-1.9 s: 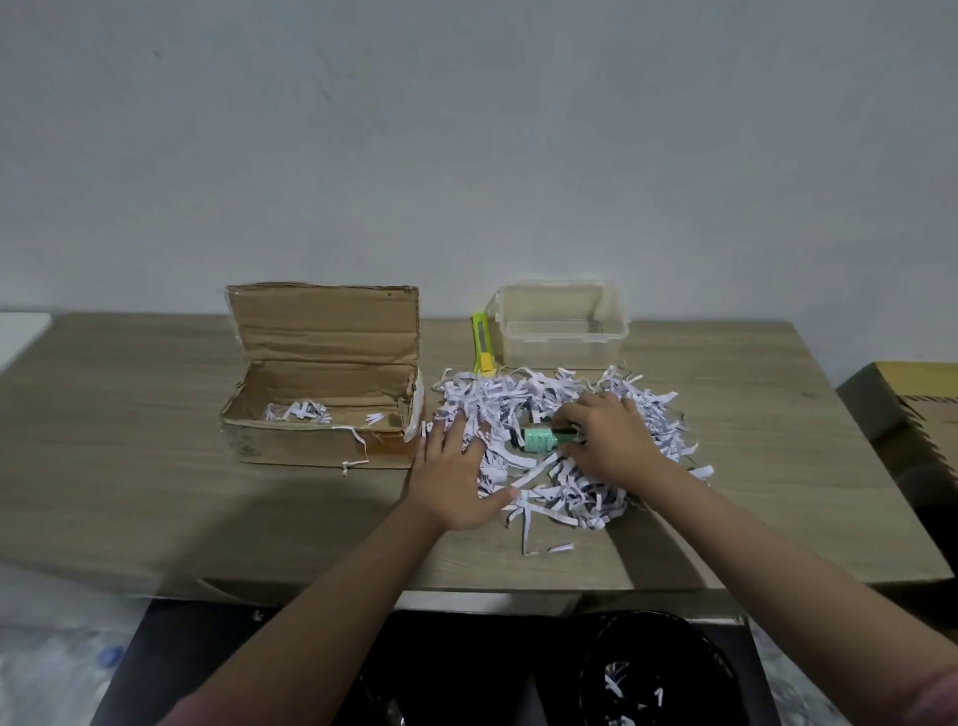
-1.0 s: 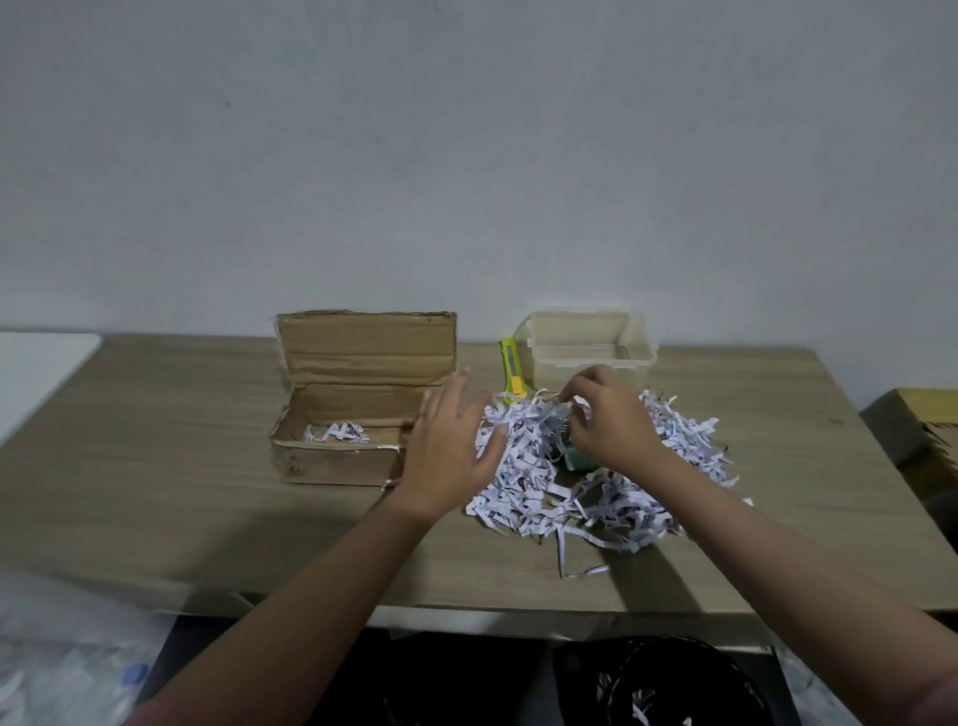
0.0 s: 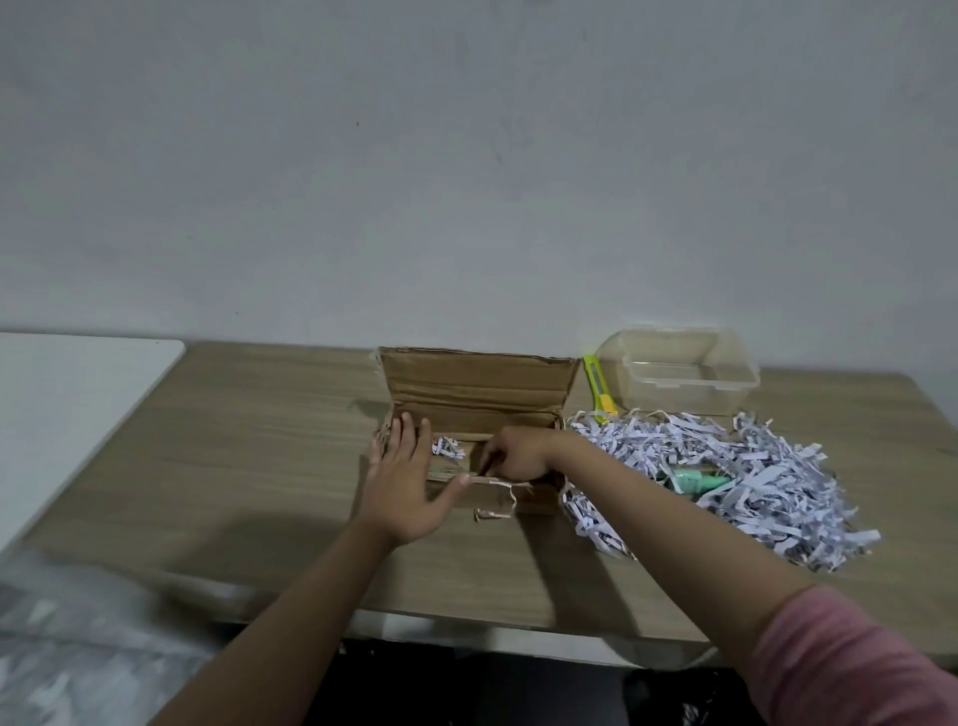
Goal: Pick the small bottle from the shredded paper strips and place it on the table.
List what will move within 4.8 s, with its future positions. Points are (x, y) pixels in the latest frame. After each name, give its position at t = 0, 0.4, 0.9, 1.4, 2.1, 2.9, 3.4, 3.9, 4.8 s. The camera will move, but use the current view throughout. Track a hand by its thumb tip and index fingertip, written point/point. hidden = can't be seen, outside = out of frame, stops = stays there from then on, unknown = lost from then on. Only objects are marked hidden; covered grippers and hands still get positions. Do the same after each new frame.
small bottle with wide green wrap: (698, 482) (698, 482) (698, 482) (698, 482) (698, 482) (698, 482) (698, 482) (686, 478) (907, 439)
small dark bottle with black cap and green wrap: hidden hidden hidden hidden (479, 432) (863, 468) (873, 472) stops
left hand: (465, 473)/(424, 413) (441, 452)/(408, 391) (440, 452)/(404, 393) (441, 451)/(403, 393) (445, 453)/(405, 392) (675, 497)/(657, 453) (678, 508)/(637, 462) stops
right hand: (496, 468)/(481, 476) (474, 466)/(460, 459) (475, 465)/(459, 464) (474, 465)/(462, 460) (500, 425)/(495, 417) (883, 476)/(889, 475) (789, 458)/(777, 442) (686, 491)/(682, 464) (906, 446)/(927, 446)

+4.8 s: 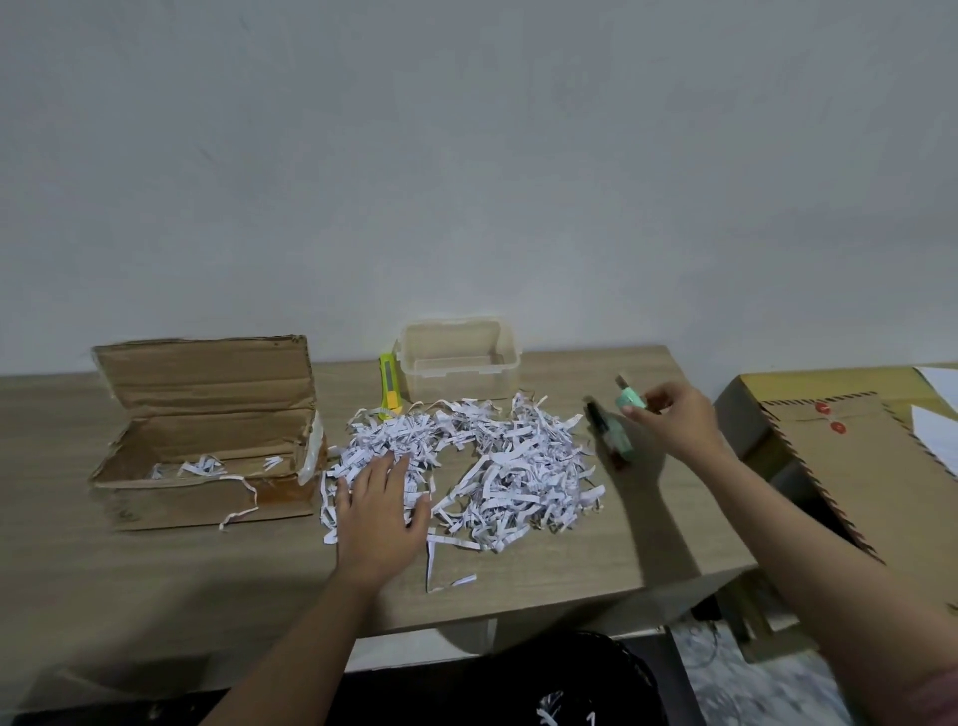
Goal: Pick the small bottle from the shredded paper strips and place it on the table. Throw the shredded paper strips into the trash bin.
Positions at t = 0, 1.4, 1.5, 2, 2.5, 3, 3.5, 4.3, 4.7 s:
small bottle with wide green wrap: (633, 400) (642, 438) stops
pile of shredded paper strips: (472, 472) (463, 473) (465, 472) (457, 480) (452, 471) (463, 464) (562, 464) outside outside
left hand: (425, 494)/(407, 457) (408, 411)/(378, 394) (412, 407)/(381, 398) (396, 467)/(377, 436) (429, 442)/(433, 422) (437, 427)/(459, 420) (531, 424)/(559, 417) outside (579, 711)/outside
right hand: (624, 406)/(643, 404) (525, 380)/(538, 371) (512, 377)/(521, 383) (502, 465)/(515, 402) (456, 441)/(457, 420) (479, 426)/(467, 426) (589, 426)/(575, 420) outside outside

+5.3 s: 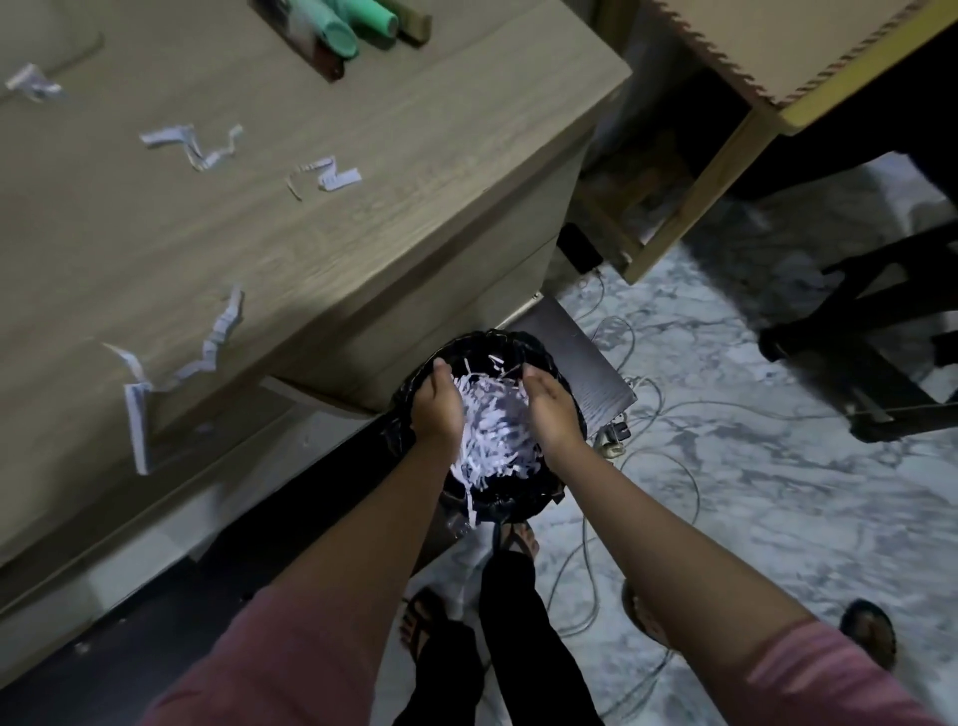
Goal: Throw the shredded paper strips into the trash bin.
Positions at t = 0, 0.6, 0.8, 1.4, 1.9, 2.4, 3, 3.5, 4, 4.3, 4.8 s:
small bunch of paper scraps: (217, 262) (217, 262) (217, 262) (178, 155) (125, 270) (127, 265) (127, 265) (78, 256) (104, 341) (129, 341) (486, 399)
left hand: (439, 359)/(451, 367) (432, 419)/(453, 431) (397, 418)/(408, 411) (159, 257)/(90, 262) outside outside outside outside outside outside outside
right hand: (527, 370)/(519, 367) (500, 436)/(493, 414) (482, 377)/(473, 355) (190, 228)/(230, 127) (73, 148)/(98, 80) outside/(29, 124) (5, 164)/(54, 152) (27, 245)/(50, 173) (27, 361)/(57, 339) (51, 347)/(99, 354) (455, 411)/(468, 436)

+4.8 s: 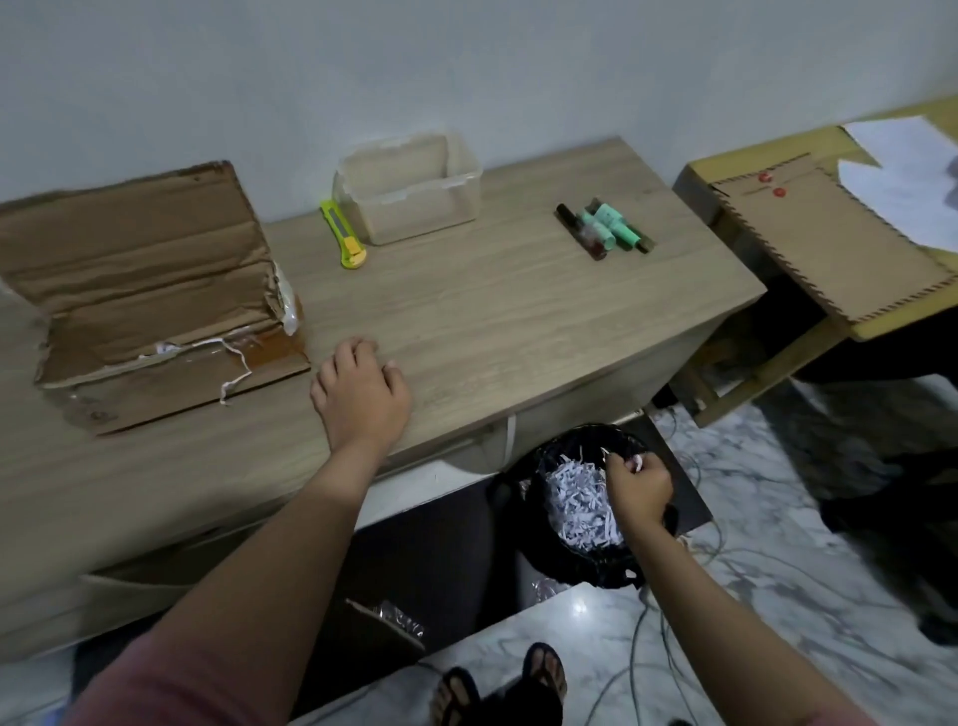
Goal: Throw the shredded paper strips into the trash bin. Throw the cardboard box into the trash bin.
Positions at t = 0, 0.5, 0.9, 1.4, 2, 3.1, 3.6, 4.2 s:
cardboard box: (162, 322) (162, 322) (162, 322) (162, 322) (178, 321) (651, 350) (675, 471) (604, 483)
small bunch of paper scraps: (633, 463) (610, 462) hidden hidden hidden hidden hidden hidden
left hand: (388, 367)/(374, 349) (392, 363)/(370, 350) (390, 361)/(376, 353) (166, 360)/(94, 342) outside/(9, 270) (558, 317)/(542, 295) (617, 477)/(604, 451) (582, 503)/(578, 489)
right hand: (617, 463)/(633, 477) (618, 463)/(611, 485) (624, 452)/(614, 447) (350, 300)/(348, 294) (293, 209)/(254, 236) (774, 325)/(764, 303) (759, 457)/(755, 432) (632, 476)/(633, 447)

